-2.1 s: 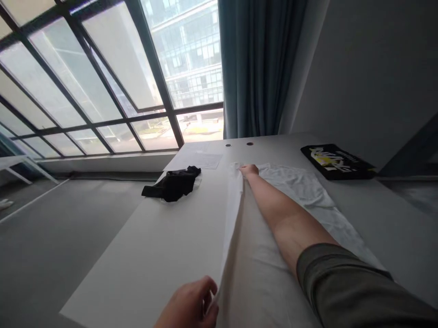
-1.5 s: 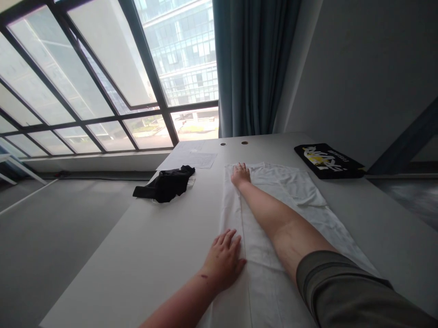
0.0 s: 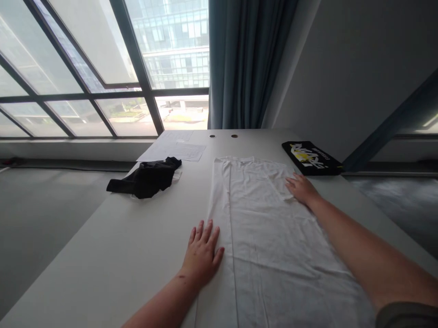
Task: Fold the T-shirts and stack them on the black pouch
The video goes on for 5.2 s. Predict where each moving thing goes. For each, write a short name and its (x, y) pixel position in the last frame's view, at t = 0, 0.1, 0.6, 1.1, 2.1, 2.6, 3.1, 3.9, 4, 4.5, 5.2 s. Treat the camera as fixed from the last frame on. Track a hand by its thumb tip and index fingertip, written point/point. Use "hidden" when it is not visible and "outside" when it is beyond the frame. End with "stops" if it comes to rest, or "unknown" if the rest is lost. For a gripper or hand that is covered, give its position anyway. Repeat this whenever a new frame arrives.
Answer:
white T-shirt: (270, 237) (271, 239) (263, 242) (256, 238) (249, 223) (249, 222) (238, 227) (237, 224) (237, 224) (236, 224) (236, 231)
left hand: (221, 249)/(220, 228) (222, 248)/(221, 228) (235, 195)/(227, 184) (227, 191)/(220, 180) (343, 302)/(351, 294) (328, 297)/(334, 298) (260, 281)/(267, 286) (262, 286)/(264, 277) (264, 288)/(265, 283) (265, 292)/(265, 295) (274, 314)/(266, 295)
right hand: (292, 185)/(290, 179) (297, 188)/(294, 182) (295, 190)/(294, 183) (284, 186)/(283, 178) (283, 172)/(278, 168) (282, 163)/(277, 161) (246, 162)/(247, 158) (250, 169)/(248, 168) (250, 167)/(248, 165) (246, 172)/(245, 166) (247, 198)/(244, 186)

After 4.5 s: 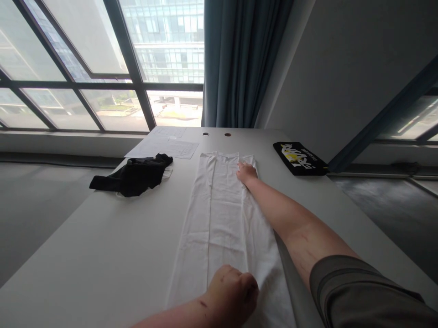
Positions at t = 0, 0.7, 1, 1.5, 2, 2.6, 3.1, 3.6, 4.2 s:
white T-shirt: (227, 223) (226, 230) (226, 233) (226, 240) (227, 243) (228, 242) (229, 238) (230, 244) (230, 244)
left hand: (252, 291)/(252, 294) (260, 313)/(253, 293) (258, 323)/(256, 295) (247, 315)/(248, 298) outside outside/(209, 314) (180, 316)/(197, 304) (187, 324)/(193, 320) (198, 325)/(200, 324)
right hand: (237, 171)/(237, 165) (238, 197)/(235, 185) (265, 278)/(255, 258) outside outside outside outside/(243, 314) outside outside

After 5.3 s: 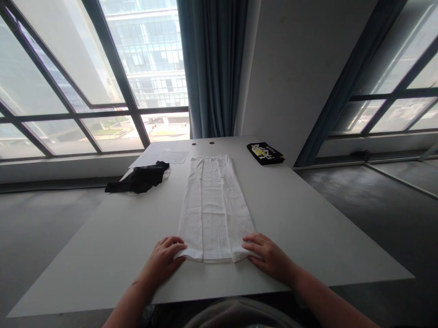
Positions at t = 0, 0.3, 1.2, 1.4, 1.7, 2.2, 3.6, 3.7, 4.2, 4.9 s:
white T-shirt: (214, 206) (214, 206) (216, 212) (217, 215) (219, 210) stops
left hand: (182, 255)/(186, 248) (171, 260)/(184, 248) (180, 254)/(184, 254) (178, 247)/(181, 248) (182, 218)/(185, 221) (186, 218)/(184, 217) (197, 232)/(195, 219) (195, 231)/(192, 218) (191, 228)/(191, 216) (188, 212)/(187, 203)
right hand: (251, 256)/(242, 248) (261, 246)/(248, 241) (261, 250)/(262, 259) (270, 234)/(270, 245) (253, 207)/(253, 214) (246, 209)/(248, 207) (239, 229)/(239, 214) (241, 227)/(242, 212) (246, 222)/(249, 208) (250, 210)/(247, 199)

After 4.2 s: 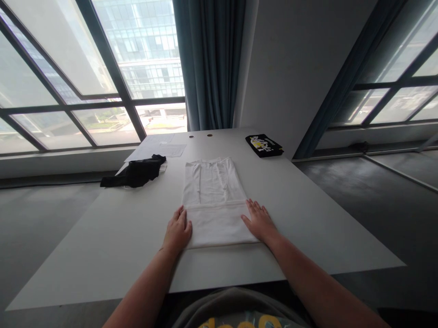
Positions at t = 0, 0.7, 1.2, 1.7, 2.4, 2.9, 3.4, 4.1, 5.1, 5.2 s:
white T-shirt: (215, 201) (216, 202) (215, 205) (216, 209) (217, 209) (216, 203) (216, 209) stops
left hand: (188, 221)/(188, 209) (185, 206)/(184, 197) (189, 181)/(189, 176) (191, 170)/(190, 166) (190, 165)/(189, 161) (188, 167)/(185, 160) (185, 190)/(181, 175) (186, 197)/(192, 192) (190, 199)/(197, 195) (190, 200)/(195, 196)
right hand: (243, 215)/(246, 201) (247, 203)/(245, 192) (238, 183)/(236, 175) (231, 167)/(230, 162) (232, 162)/(230, 158) (233, 166)/(233, 161) (242, 185)/(240, 179) (242, 192)/(236, 189) (237, 193)/(232, 191) (237, 196)/(233, 192)

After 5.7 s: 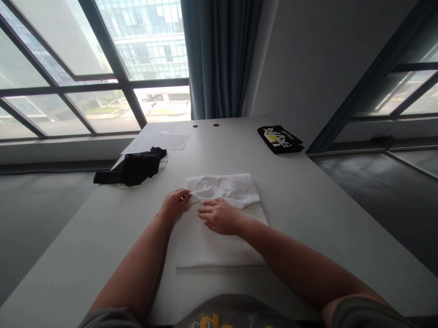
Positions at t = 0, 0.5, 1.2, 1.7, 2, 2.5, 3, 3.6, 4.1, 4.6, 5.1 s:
left hand: (190, 195)/(192, 196) (185, 199)/(188, 198) (209, 189)/(207, 181) (193, 184)/(187, 179) (190, 178)/(190, 177) (207, 187)/(204, 180) (208, 192)/(202, 181) (188, 197)/(187, 191) (185, 197)/(182, 203) (207, 207)/(208, 195) (195, 216)/(198, 202)
right hand: (207, 221)/(202, 217) (203, 209)/(199, 204) (219, 193)/(218, 183) (238, 190)/(238, 180) (246, 185)/(247, 178) (244, 187)/(245, 179) (236, 192)/(235, 181) (255, 195)/(254, 195) (253, 196)/(253, 198) (236, 209)/(233, 194) (249, 216)/(244, 200)

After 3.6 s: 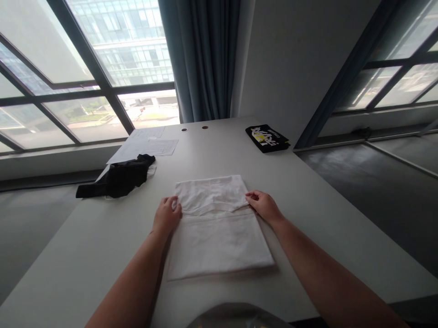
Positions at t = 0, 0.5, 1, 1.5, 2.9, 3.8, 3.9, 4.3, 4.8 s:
left hand: (179, 203)/(178, 197) (176, 205)/(172, 210) (198, 212)/(199, 200) (187, 224)/(189, 208) (226, 212)/(225, 215) (234, 201)/(232, 201) (234, 200)/(232, 201) (232, 199)/(232, 200) (229, 198)/(230, 199)
right hand: (246, 196)/(245, 195) (244, 197)/(244, 199) (228, 212)/(224, 197) (241, 218)/(235, 202) (236, 209)/(232, 203) (236, 190)/(235, 192) (236, 192)/(234, 192) (241, 192)/(239, 190) (247, 195)/(245, 193)

